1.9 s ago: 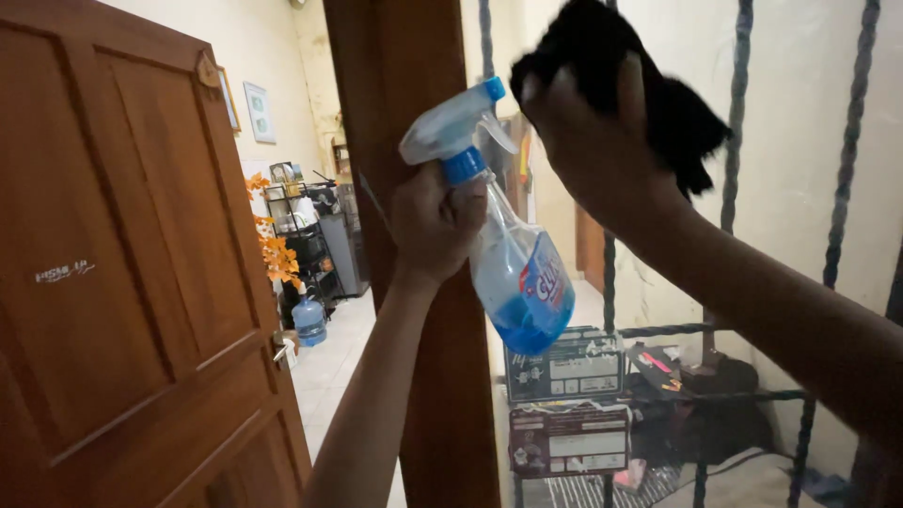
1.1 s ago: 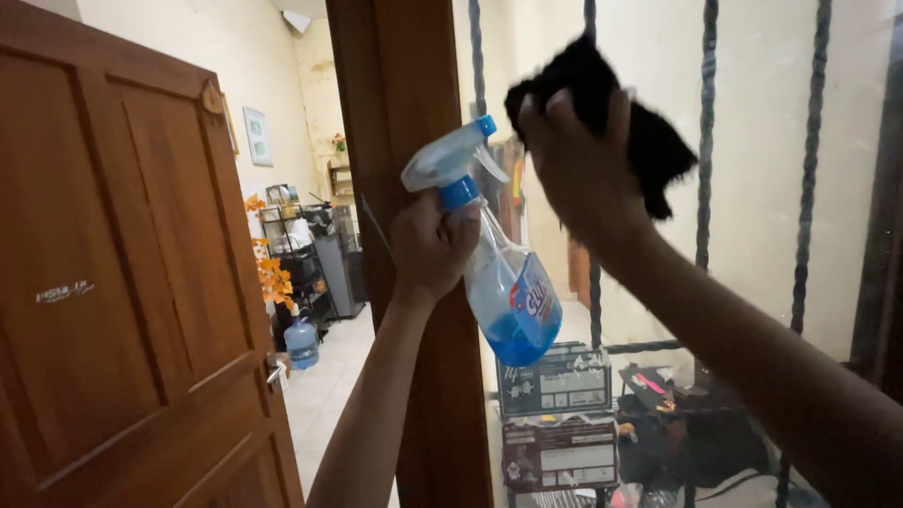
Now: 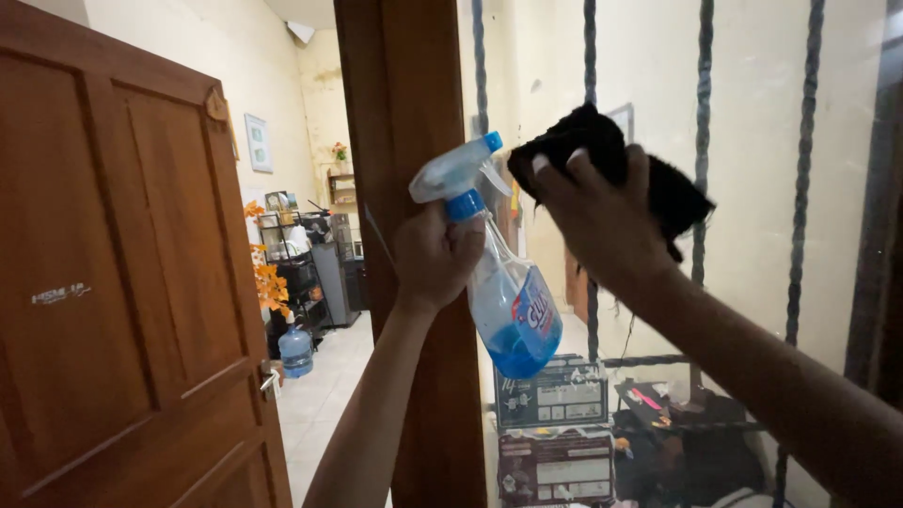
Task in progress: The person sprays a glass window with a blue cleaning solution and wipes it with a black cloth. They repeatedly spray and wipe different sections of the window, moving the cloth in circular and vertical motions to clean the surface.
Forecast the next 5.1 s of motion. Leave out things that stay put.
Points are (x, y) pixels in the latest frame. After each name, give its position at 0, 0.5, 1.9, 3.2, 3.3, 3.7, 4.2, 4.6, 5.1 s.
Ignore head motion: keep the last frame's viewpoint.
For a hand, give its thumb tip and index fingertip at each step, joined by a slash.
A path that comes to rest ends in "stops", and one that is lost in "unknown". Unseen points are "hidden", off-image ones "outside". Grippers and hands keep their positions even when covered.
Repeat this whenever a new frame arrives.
clear spray bottle with blue nozzle: (501, 275) (497, 277) (476, 362) (492, 318) (486, 315) (495, 304) (503, 309) (505, 310) (514, 327)
black cloth: (614, 175) (603, 162) (623, 125) (674, 187) (736, 147) (583, 210) (846, 144) (610, 189) outside
left hand: (479, 224)/(450, 236) (480, 224)/(450, 232) (452, 316)/(452, 298) (462, 274)/(450, 279) (447, 276)/(448, 263) (461, 268)/(470, 255) (467, 266)/(471, 251) (467, 281)/(476, 254) (470, 294)/(465, 279)
right hand: (576, 207)/(537, 171) (561, 182)/(538, 178) (605, 137)/(569, 106) (660, 209)/(626, 176) (721, 171)/(697, 112) (570, 245)/(537, 196) (808, 168)/(826, 111) (587, 209)/(570, 168) (876, 195)/(877, 144)

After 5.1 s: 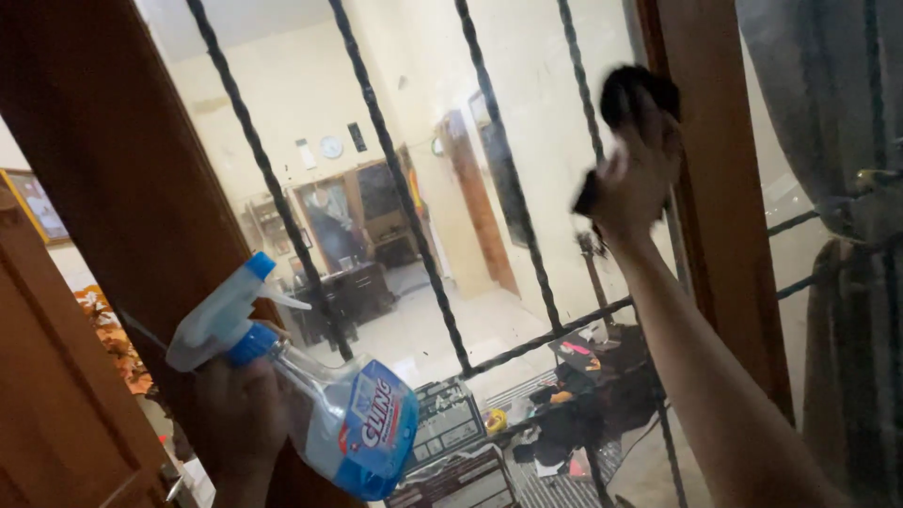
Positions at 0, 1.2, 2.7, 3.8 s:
clear spray bottle with blue nozzle: (322, 392) (305, 406) (432, 331) (372, 345)
black cloth: (635, 127) (312, 184) (516, 277) (417, 151)
left hand: (256, 377)/(253, 360) (234, 387)/(258, 369) (453, 243)/(425, 227) (377, 245)/(366, 241)
right hand: (612, 165)/(599, 120) (304, 235)/(239, 196) (551, 230)/(575, 189) (415, 181)/(366, 140)

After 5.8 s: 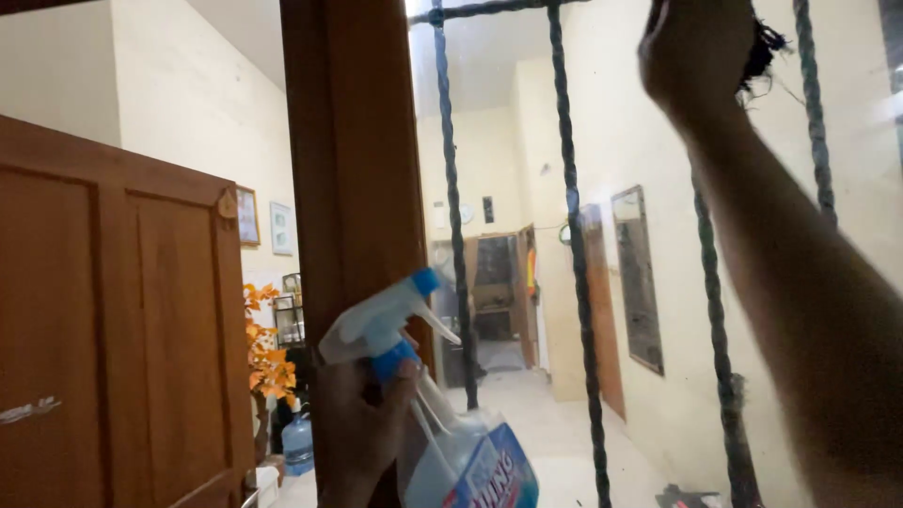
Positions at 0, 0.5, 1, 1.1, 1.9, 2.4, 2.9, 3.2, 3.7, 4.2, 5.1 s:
clear spray bottle with blue nozzle: (437, 416) (455, 410) (457, 415) (457, 407) (464, 406) (462, 404) (458, 436) (466, 435) (470, 449) (487, 446) (492, 466)
black cloth: (755, 49) (536, 212) (505, 174) (530, 234) (513, 223) (562, 17) (541, 351) (673, 190) (613, 439) (730, 317) (623, 430)
left hand: (411, 360)/(408, 343) (433, 353)/(426, 349) (434, 349)/(421, 345) (435, 337)/(423, 325) (443, 344)/(419, 367) (449, 347)/(429, 354) (448, 362)/(431, 374) (444, 372)/(443, 363) (449, 363)/(438, 382) (464, 355)/(441, 377) (458, 382)/(452, 376)
right hand: outside (524, 225)/(483, 191) (508, 185)/(460, 161) (507, 245)/(460, 216) (512, 231)/(467, 219) outside (537, 360)/(485, 333) (660, 219)/(626, 190) (628, 476)/(550, 433) (699, 347)/(704, 316) (618, 438)/(602, 390)

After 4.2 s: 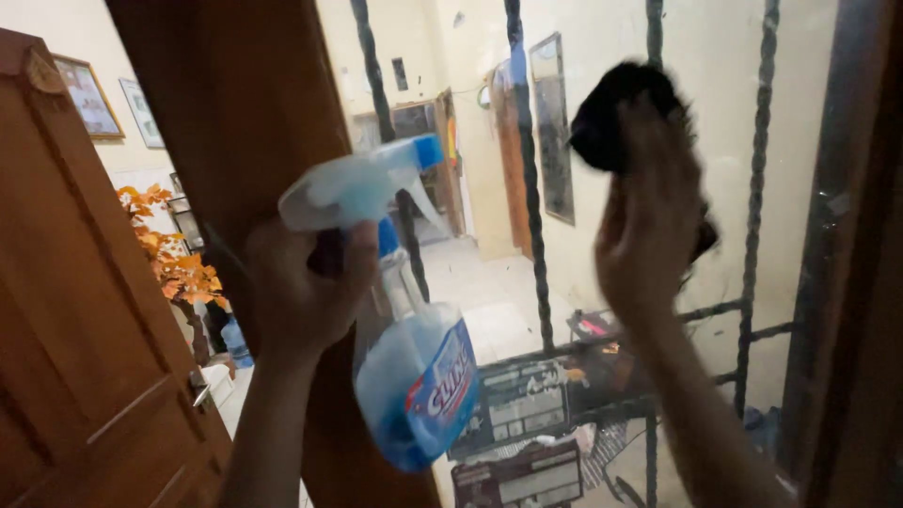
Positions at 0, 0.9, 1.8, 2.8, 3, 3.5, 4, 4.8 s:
clear spray bottle with blue nozzle: (405, 310) (414, 328) (423, 386) (422, 391) (423, 391) (443, 436) (473, 463) (471, 457)
black cloth: (639, 148) (536, 274) (604, 152) (599, 332) (794, 286) (694, 284) (720, 355) (710, 344)
left hand: (368, 221)/(346, 250) (367, 253)/(360, 248) (386, 333)/(368, 306) (364, 339)/(354, 316) (370, 344)/(351, 312) (402, 384)/(379, 351) (440, 426)/(408, 385) (440, 413)/(412, 378)
right hand: (609, 183)/(615, 151) (532, 282)/(517, 240) (586, 168)/(587, 114) (611, 360)/(584, 314) (759, 307)/(780, 268) (682, 302)/(652, 257) (710, 377)/(681, 315) (694, 373)/(680, 305)

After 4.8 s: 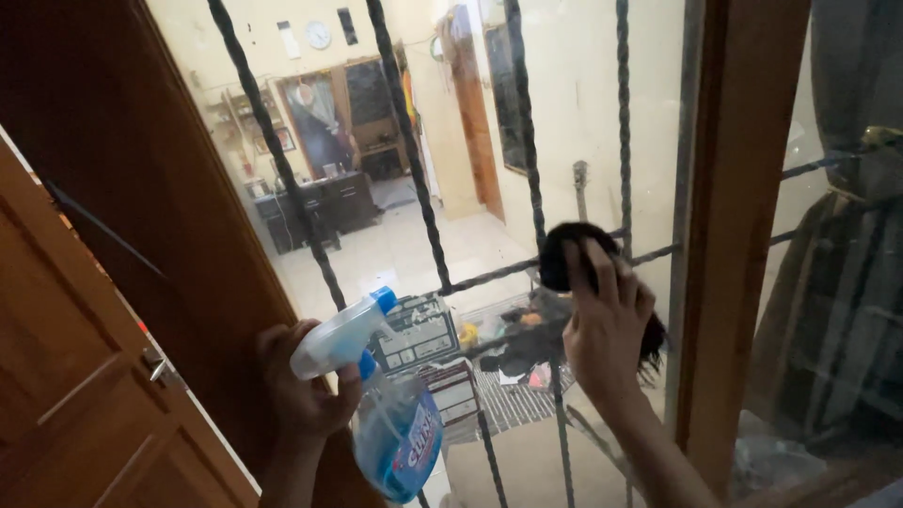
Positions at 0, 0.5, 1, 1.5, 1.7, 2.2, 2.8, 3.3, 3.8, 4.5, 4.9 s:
clear spray bottle with blue nozzle: (384, 398) (383, 390) (379, 386) (376, 383) (380, 381) (379, 385) (383, 388) (395, 387) (387, 381) (372, 370) (368, 376)
black cloth: (595, 282) (593, 202) (555, 336) (547, 361) (547, 378) (544, 372) (485, 259) (574, 242) (676, 28) outside (684, 48)
left hand: (352, 363)/(327, 335) (358, 359)/(322, 323) (351, 353)/(320, 318) (357, 348)/(331, 319) (357, 347)/(331, 317) (359, 349)/(333, 321) (355, 354)/(331, 324) (370, 360)/(341, 325) (370, 370)/(332, 336) (367, 369)/(329, 338) (361, 378)/(322, 349)
right hand: (586, 308)/(569, 249) (570, 229)/(564, 182) (549, 362)/(516, 324) (546, 392)/(518, 345) (549, 405)/(521, 360) (542, 400)/(520, 357) (492, 293)/(451, 241) (550, 261)/(563, 214) (637, 49)/outside outside (646, 42)/outside

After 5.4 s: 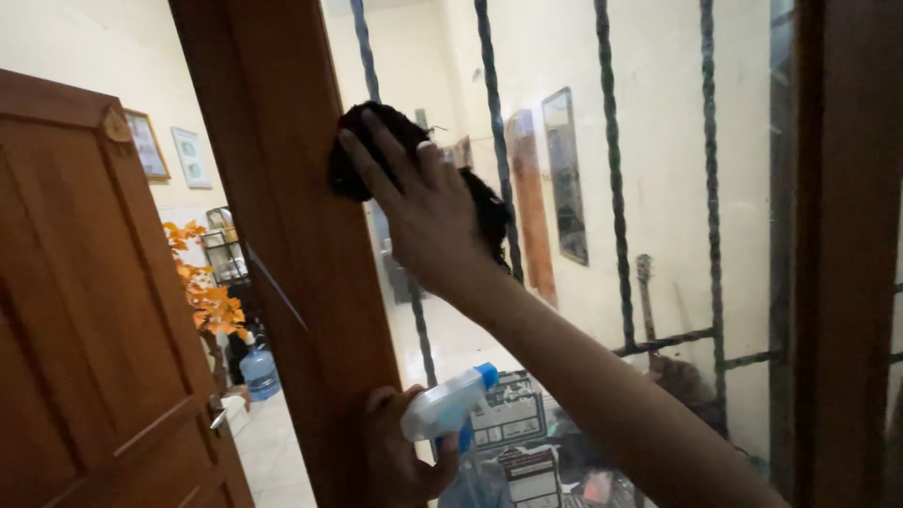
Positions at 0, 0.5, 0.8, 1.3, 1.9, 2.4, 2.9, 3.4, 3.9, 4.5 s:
clear spray bottle with blue nozzle: (463, 444) (433, 461) (431, 425) (431, 375) (446, 356) (459, 356) (627, 342) (631, 340) (639, 383) (637, 470)
black cloth: (412, 176) (474, 207) (486, 205) (479, 219) (761, 55) (620, 158) (765, 68) outside (779, 350) (801, 186)
left hand: (452, 434)/(425, 394) (436, 424)/(413, 394) (426, 371)/(410, 352) (432, 332)/(415, 336) (436, 334)/(421, 313) (450, 339)/(420, 315) (611, 284)/(586, 273) (617, 278)/(589, 298) (615, 308)/(585, 303) (607, 398)/(575, 398)
right hand: (428, 190)/(379, 135) (486, 221)/(407, 186) (487, 217)/(400, 179) (484, 232)/(426, 209) (739, 67)/(754, 10) (582, 180)/(559, 129) (700, 80)/(727, 4) outside (750, 361)/(739, 315) (762, 200)/(744, 158)

